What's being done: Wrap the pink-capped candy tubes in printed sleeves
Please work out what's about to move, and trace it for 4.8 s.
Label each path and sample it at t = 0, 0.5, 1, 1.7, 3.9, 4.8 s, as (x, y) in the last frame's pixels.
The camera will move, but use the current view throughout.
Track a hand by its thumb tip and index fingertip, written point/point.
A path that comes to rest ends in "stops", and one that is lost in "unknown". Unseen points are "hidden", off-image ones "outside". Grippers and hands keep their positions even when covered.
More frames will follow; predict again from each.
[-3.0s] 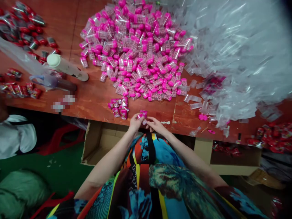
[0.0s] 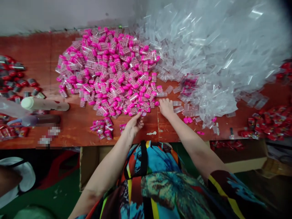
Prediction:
pink-capped candy tube: hidden (150, 122) (147, 126) (146, 130) (144, 126) (148, 126)
pink printed sleeve: (142, 114) (139, 115) (141, 121) (144, 128) hidden (135, 127)
left hand: (145, 109)/(141, 115) (140, 108)/(140, 115) (143, 113)/(141, 120) (148, 123)/(145, 130) unknown
right hand: (159, 105)/(158, 103) (148, 123)/(151, 118) (145, 127)/(149, 122) (143, 131)/(147, 118) (139, 127)/(143, 124) (142, 124)/(145, 123)

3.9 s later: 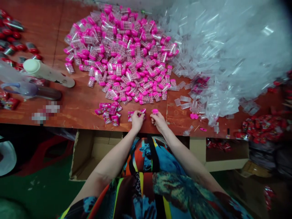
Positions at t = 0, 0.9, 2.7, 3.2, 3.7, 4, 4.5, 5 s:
pink-capped candy tube: (155, 115) (158, 115) (153, 119) (154, 123) (153, 123) (152, 122) (159, 119) (161, 123)
pink printed sleeve: hidden (145, 114) (147, 114) (153, 125) (153, 123) (152, 122) (159, 119) (161, 123)
right hand: (150, 114)/(153, 113) (152, 113)/(154, 112) (150, 121)/(154, 112) (152, 124)/(152, 117) unknown

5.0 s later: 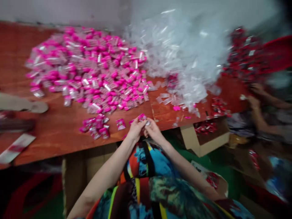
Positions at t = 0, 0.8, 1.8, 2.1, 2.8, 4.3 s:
pink-capped candy tube: (147, 123) (102, 124) (73, 119) stops
pink printed sleeve: (147, 123) (102, 124) (73, 119) stops
pink printed sleeve: hidden (128, 125) (131, 120) (126, 116) (124, 121) (130, 121)
left hand: (147, 121)/(143, 117) (106, 129)/(102, 121) unknown
right hand: (141, 127)/(143, 121) (124, 131)/(125, 129) (134, 121)/(135, 122) (131, 110)/(129, 111) (132, 120)/(132, 119) unknown

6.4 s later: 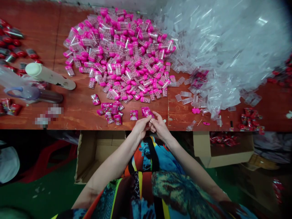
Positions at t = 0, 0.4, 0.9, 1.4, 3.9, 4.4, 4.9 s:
pink-capped candy tube: (150, 122) (140, 121) (125, 118) stops
pink-capped candy tube: hidden hidden hidden hidden (146, 122) (158, 121) (157, 122)
pink printed sleeve: (150, 122) (140, 121) (125, 118) stops
pink printed sleeve: (146, 111) (146, 111) (146, 111) (147, 111) (146, 125) (148, 117) (148, 118)
left hand: (155, 112)/(150, 121) (142, 116)/(141, 121) (134, 115)/(134, 121) (150, 112)/(147, 115) unknown
right hand: (150, 118)/(151, 112) (142, 120)/(143, 120) (145, 111)/(148, 114) (148, 111)/(151, 109) (143, 129)/(143, 119) (155, 120)/(159, 119) (153, 121)/(157, 120)

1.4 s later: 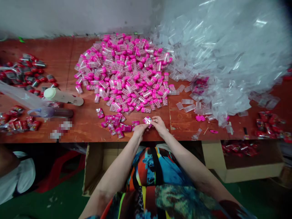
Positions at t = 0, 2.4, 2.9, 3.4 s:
pink-capped candy tube: hidden (146, 134) (158, 132) (157, 133)
pink printed sleeve: (148, 122) (145, 138) (148, 129) (148, 130)
right hand: (149, 121)/(153, 119) (143, 142)/(143, 130) (155, 132)/(160, 130) (153, 133)/(158, 131)

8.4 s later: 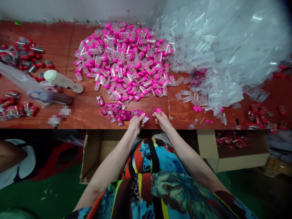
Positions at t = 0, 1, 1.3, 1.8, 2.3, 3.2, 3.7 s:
pink-capped candy tube: (158, 114) (152, 117) (149, 119) (150, 121) (146, 121) (126, 114) (126, 114)
pink printed sleeve: (145, 119) (145, 115) (147, 119) (150, 122) (146, 122) (126, 114) (126, 114)
left hand: (147, 113)/(142, 118) (142, 111)/(142, 113) (145, 111)/(145, 114) (150, 113)/(147, 116) (148, 115)/(146, 120) (135, 116)/(134, 115) (148, 122)/(145, 121)
right hand: (153, 112)/(155, 114) (149, 115)/(149, 117) (147, 117)/(148, 113) (150, 117)/(149, 112) (144, 123)/(144, 116) (137, 100)/(133, 99) (137, 103)/(133, 105)

